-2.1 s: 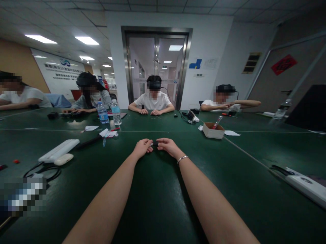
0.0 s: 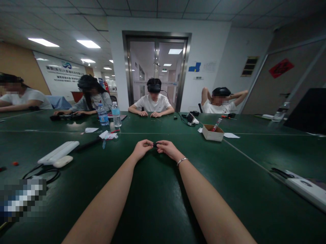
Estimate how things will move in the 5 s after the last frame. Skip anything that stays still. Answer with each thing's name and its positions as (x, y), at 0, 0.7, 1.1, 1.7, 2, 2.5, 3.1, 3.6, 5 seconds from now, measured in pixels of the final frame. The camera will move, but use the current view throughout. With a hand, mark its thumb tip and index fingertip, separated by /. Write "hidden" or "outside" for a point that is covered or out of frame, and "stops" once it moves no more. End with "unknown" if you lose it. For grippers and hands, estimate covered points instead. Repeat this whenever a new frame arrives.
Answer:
left hand: (154, 147)/(153, 145) (153, 146)/(152, 144) (153, 147)/(153, 144) (153, 144)/(152, 145) (153, 144)/(153, 145) (153, 145)/(153, 147) (152, 141)/(151, 151) (151, 140)/(151, 150) (154, 145)/(153, 143)

